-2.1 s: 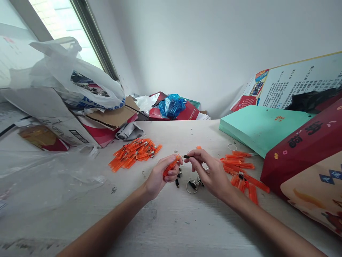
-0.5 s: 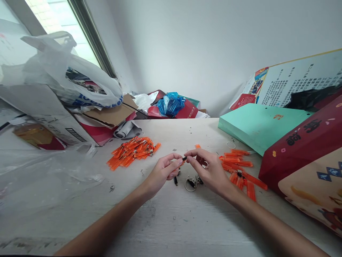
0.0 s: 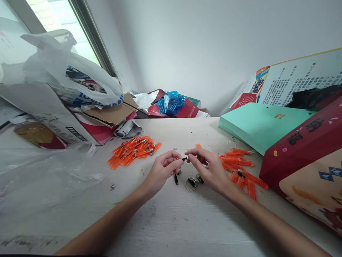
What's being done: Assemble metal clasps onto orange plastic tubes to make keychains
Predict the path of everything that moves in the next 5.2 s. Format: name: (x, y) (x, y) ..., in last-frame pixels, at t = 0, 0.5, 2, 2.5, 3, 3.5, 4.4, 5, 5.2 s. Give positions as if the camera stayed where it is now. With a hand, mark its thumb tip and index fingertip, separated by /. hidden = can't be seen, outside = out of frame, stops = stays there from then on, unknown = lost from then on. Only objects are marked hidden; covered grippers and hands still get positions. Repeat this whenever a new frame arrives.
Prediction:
translucent orange plastic tube: (171, 165) (171, 165) (174, 170) (173, 170) (171, 168) (173, 169) (173, 171) (168, 172) (174, 171)
small black insert piece: (184, 158) (184, 161) (184, 163) (183, 162) (181, 161) (183, 162) (182, 164) (181, 163) (183, 165)
left hand: (184, 160)/(182, 163) (183, 163)/(181, 165) (183, 161)/(178, 169) (183, 161)/(181, 166) (180, 159)/(179, 163) (182, 160)/(181, 164) (182, 161)/(180, 165) (181, 168)/(180, 160) (183, 173)/(181, 163)
right hand: (190, 157)/(184, 157) (187, 160)/(187, 164) (185, 165)/(186, 167) (185, 164)/(186, 165) (186, 164)/(181, 161) (185, 164)/(184, 166) (183, 164)/(185, 166) (185, 163)/(184, 166) (186, 164)/(186, 168)

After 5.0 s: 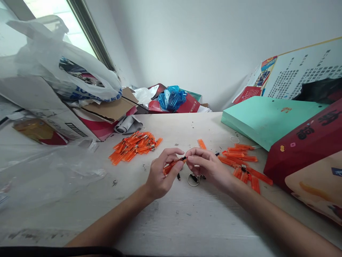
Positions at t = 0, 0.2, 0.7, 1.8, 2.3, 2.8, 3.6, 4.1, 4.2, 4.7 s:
translucent orange plastic tube: (170, 167) (176, 166) (180, 167) (171, 159) (173, 152) (174, 155) (167, 156) (170, 161) (172, 162) (176, 164)
small black insert piece: (183, 158) (185, 161) (187, 164) (179, 151) (174, 145) (174, 144) hidden hidden hidden hidden
left hand: (183, 164)/(182, 155) (185, 169)/(183, 158) (184, 169)/(188, 163) (179, 156)/(185, 149) (176, 150)/(178, 145) (176, 149)/(176, 145) (172, 144)/(174, 151) (177, 147)/(180, 156) (179, 150)/(181, 156) (185, 154)/(184, 154)
right hand: (187, 158)/(186, 161) (189, 159)/(188, 163) (189, 161)/(192, 166) (195, 152)/(197, 158) (189, 171)/(183, 169) (188, 169)/(187, 173) (189, 163)/(186, 163) (191, 155)/(186, 154) (190, 156)/(186, 154) (190, 160)/(185, 154)

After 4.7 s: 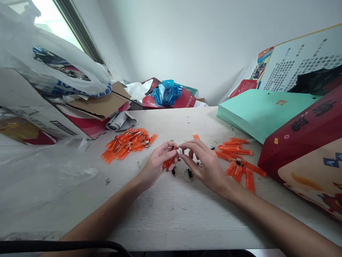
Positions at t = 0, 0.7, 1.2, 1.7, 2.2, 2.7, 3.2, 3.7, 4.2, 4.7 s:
translucent orange plastic tube: (169, 161) (166, 150) (166, 149) (169, 153) (171, 155) (176, 159) (178, 166) (180, 170) (179, 169) (177, 168)
small orange plastic cap: hidden hidden hidden hidden hidden (196, 138) (182, 156) (182, 159) (180, 160) (179, 161)
left hand: (178, 151)/(178, 151) (177, 147)/(174, 152) (174, 145)/(171, 151) (178, 150)/(177, 151) (179, 153)/(179, 152) (184, 159)/(181, 160) (191, 167)/(189, 178) (191, 176)/(186, 181) (188, 175)/(182, 185) (188, 173)/(179, 187)
right hand: (183, 156)/(178, 150) (190, 150)/(185, 146) (223, 147)/(223, 151) (221, 149)/(221, 153) (220, 148)/(213, 147) (198, 142)/(196, 139) (185, 157)/(177, 154) (184, 165)/(178, 158) (181, 165)/(180, 160) (181, 164)/(181, 163)

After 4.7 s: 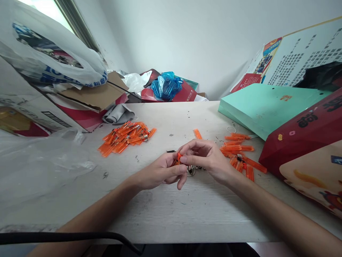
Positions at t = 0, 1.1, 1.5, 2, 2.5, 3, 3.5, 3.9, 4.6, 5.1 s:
left hand: (188, 169)/(178, 182) (190, 166)/(183, 178) (190, 166)/(182, 178) (191, 166)/(183, 178) (190, 165)/(183, 175) (191, 165)/(184, 174) (186, 162)/(183, 167) (185, 160)/(183, 164) (185, 162)/(182, 166) (192, 166)/(184, 179)

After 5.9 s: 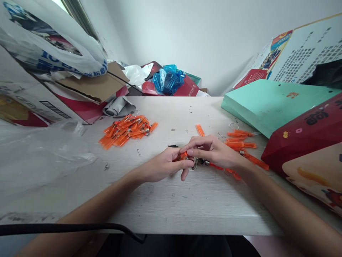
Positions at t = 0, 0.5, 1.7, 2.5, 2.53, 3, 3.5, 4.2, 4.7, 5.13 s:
translucent orange plastic tube: (180, 158) (180, 158) (173, 153) (176, 158) (176, 158) (174, 159) (173, 159) (171, 160) (174, 159) (175, 158)
small orange plastic cap: (184, 155) (184, 155) (176, 145) (179, 155) (179, 155) (178, 157) (176, 157) (174, 158) (177, 157) (179, 156)
left hand: (195, 163)/(185, 176) (195, 163)/(186, 173) (179, 137)/(181, 155) (181, 149)/(176, 161) (181, 149)/(176, 161) (179, 150)/(178, 164) (186, 157)/(177, 166) (180, 158)/(169, 167) (185, 163)/(177, 166) (187, 164)/(181, 164)
right hand: (188, 154)/(181, 155) (187, 153)/(185, 157) (184, 150)/(183, 146) (182, 157)/(182, 150) (182, 157)/(182, 151) (182, 159)/(183, 152) (184, 159)/(180, 150) (182, 161)/(180, 147) (182, 161)/(178, 157) (182, 159)/(180, 158)

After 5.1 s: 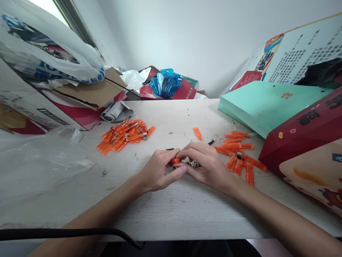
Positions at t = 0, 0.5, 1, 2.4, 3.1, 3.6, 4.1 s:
translucent orange plastic tube: (172, 163) (172, 165) (172, 162) (175, 152) (171, 155) (162, 151) (144, 124)
small orange plastic cap: (176, 161) (176, 163) hidden (177, 154) (175, 149) (163, 144) (147, 121)
left hand: (184, 168)/(178, 168) (186, 168)/(173, 170) (180, 162)/(172, 170) unknown
right hand: (179, 164)/(177, 162) (180, 165)/(182, 168) (178, 167)/(180, 165) (179, 158)/(183, 160) (175, 160)/(179, 156) (184, 148)/(186, 150) (199, 142)/(196, 137)

